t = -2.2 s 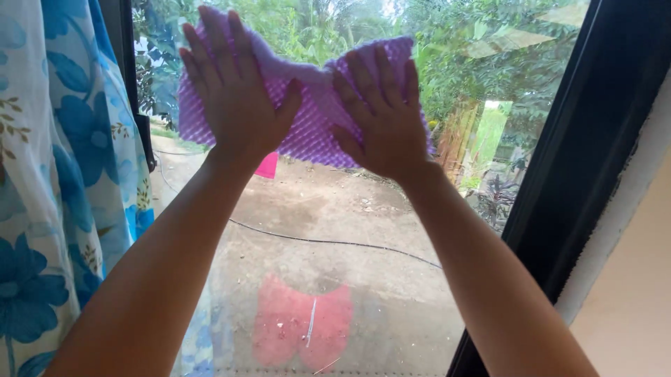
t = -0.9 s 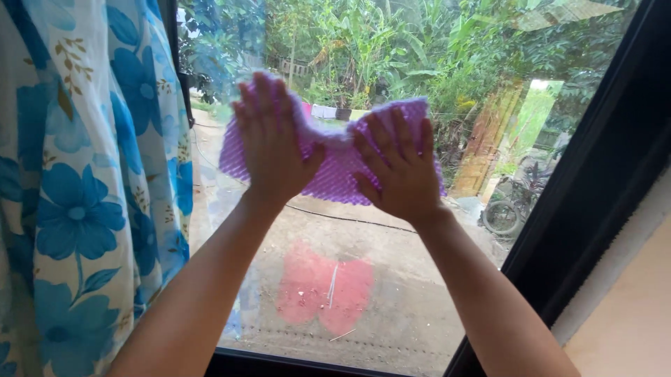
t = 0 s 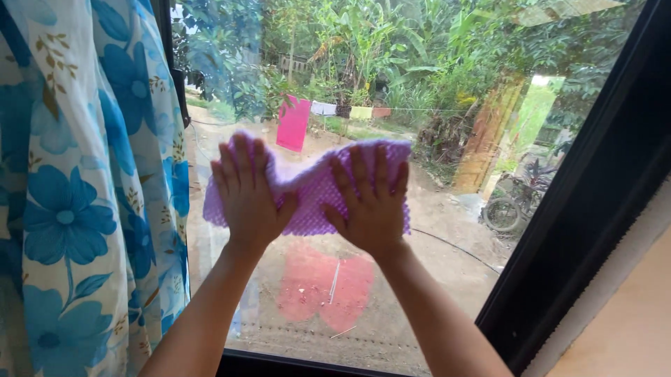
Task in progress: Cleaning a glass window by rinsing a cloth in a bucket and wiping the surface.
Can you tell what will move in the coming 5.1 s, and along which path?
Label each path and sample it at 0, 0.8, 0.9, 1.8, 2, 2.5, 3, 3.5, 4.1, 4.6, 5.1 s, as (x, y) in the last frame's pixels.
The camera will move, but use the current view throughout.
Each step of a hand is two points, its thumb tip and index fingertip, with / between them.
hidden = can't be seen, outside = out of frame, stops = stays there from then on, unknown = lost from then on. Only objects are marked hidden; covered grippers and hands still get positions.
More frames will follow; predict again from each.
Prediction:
purple knitted cloth: (306, 194) (395, 231) (374, 236) (369, 286) (389, 305) (293, 307) (372, 304) (394, 329) (310, 338) (250, 315) (371, 252)
left hand: (303, 192)/(261, 142) (399, 235)/(373, 184) (378, 241)/(350, 192) (372, 286)/(340, 245) (385, 313)/(369, 273) (284, 316)/(241, 283) (360, 307)/(320, 268) (380, 339)/(374, 303) (294, 354)/(287, 317) (259, 330)/(225, 292) (374, 263)/(350, 212)
right hand: (322, 204)/(337, 157) (411, 241)/(433, 205) (391, 241)/(408, 205) (387, 292)/(397, 262) (404, 311)/(416, 283) (313, 317)/(311, 288) (394, 312)/(410, 281) (415, 342)/(438, 316) (332, 347)/(347, 317) (253, 330)/(253, 295) (379, 266)/(408, 226)

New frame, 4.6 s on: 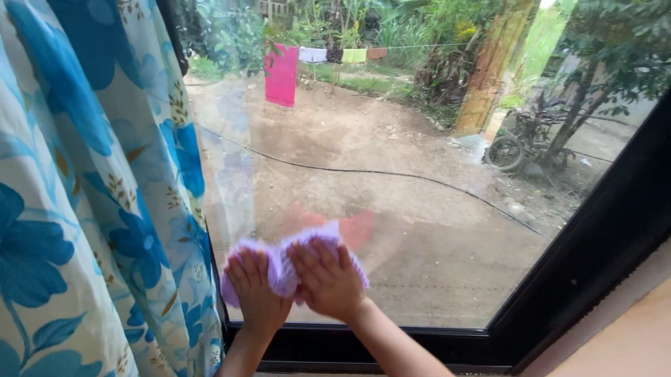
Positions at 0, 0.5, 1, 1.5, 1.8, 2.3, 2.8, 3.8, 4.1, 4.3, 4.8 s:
purple knitted cloth: (288, 270) (406, 205) (423, 253) (478, 131) (443, 204) (384, 288) (371, 178) (289, 279) (291, 287) (295, 259) (322, 173)
left hand: (297, 283)/(261, 251) (409, 214)/(383, 167) (424, 265)/(425, 230) (482, 144)/(472, 87) (437, 209)/(429, 171) (380, 301)/(381, 272) (374, 195)/(367, 140) (293, 279)/(274, 250) (295, 294)/(275, 264) (300, 268)/(274, 240) (326, 182)/(295, 143)
right hand: (295, 283)/(291, 252) (414, 218)/(442, 177) (426, 269)/(450, 235) (484, 148)/(528, 108) (448, 214)/(481, 179) (392, 303)/(399, 272) (389, 194)/(402, 160) (296, 290)/(296, 263) (301, 299)/(296, 280) (304, 271)/(295, 244) (330, 188)/(338, 151)

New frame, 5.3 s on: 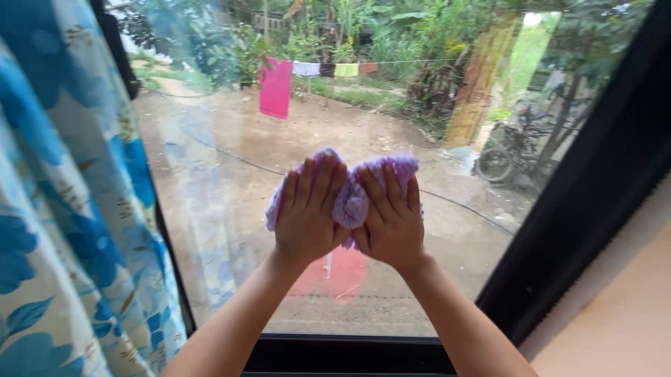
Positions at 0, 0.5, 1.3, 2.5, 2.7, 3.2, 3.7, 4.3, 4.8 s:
purple knitted cloth: (348, 199) (392, 127) (431, 214) (326, 167) (269, 170) (358, 109) (478, 183) (340, 231) (266, 277)
left hand: (353, 209)/(339, 164) (398, 137)/(381, 73) (432, 224)/(436, 178) (329, 186)/(312, 132) (281, 200)/(247, 144) (372, 131)/(327, 64) (475, 206)/(480, 149) (345, 252)/(334, 203) (270, 290)/(243, 253)
right hand: (351, 216)/(359, 179) (397, 150)/(420, 108) (426, 228)/(448, 194) (330, 178)/(355, 126) (273, 187)/(280, 135) (372, 124)/(379, 68) (472, 200)/(512, 153) (346, 246)/(361, 201) (281, 288)/(268, 259)

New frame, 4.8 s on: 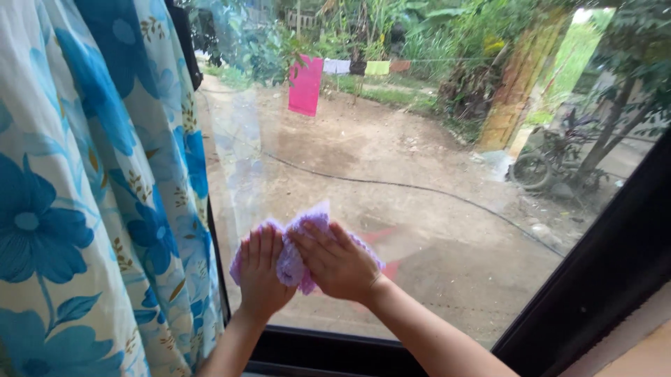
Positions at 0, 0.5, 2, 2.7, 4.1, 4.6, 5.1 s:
purple knitted cloth: (296, 253) (404, 39) (543, 67) (406, 30) (267, 262) (284, 262) (391, 247)
left hand: (298, 266)/(276, 232) (407, 55)/outside (541, 84)/(561, 21) (406, 44)/outside (281, 274)/(247, 243) (296, 273)/(263, 247) (393, 260)/(373, 230)
right hand: (308, 262)/(299, 236) (424, 46)/outside (538, 87)/(581, 47) (421, 38)/outside (282, 274)/(274, 249) (306, 273)/(294, 251) (404, 258)/(403, 231)

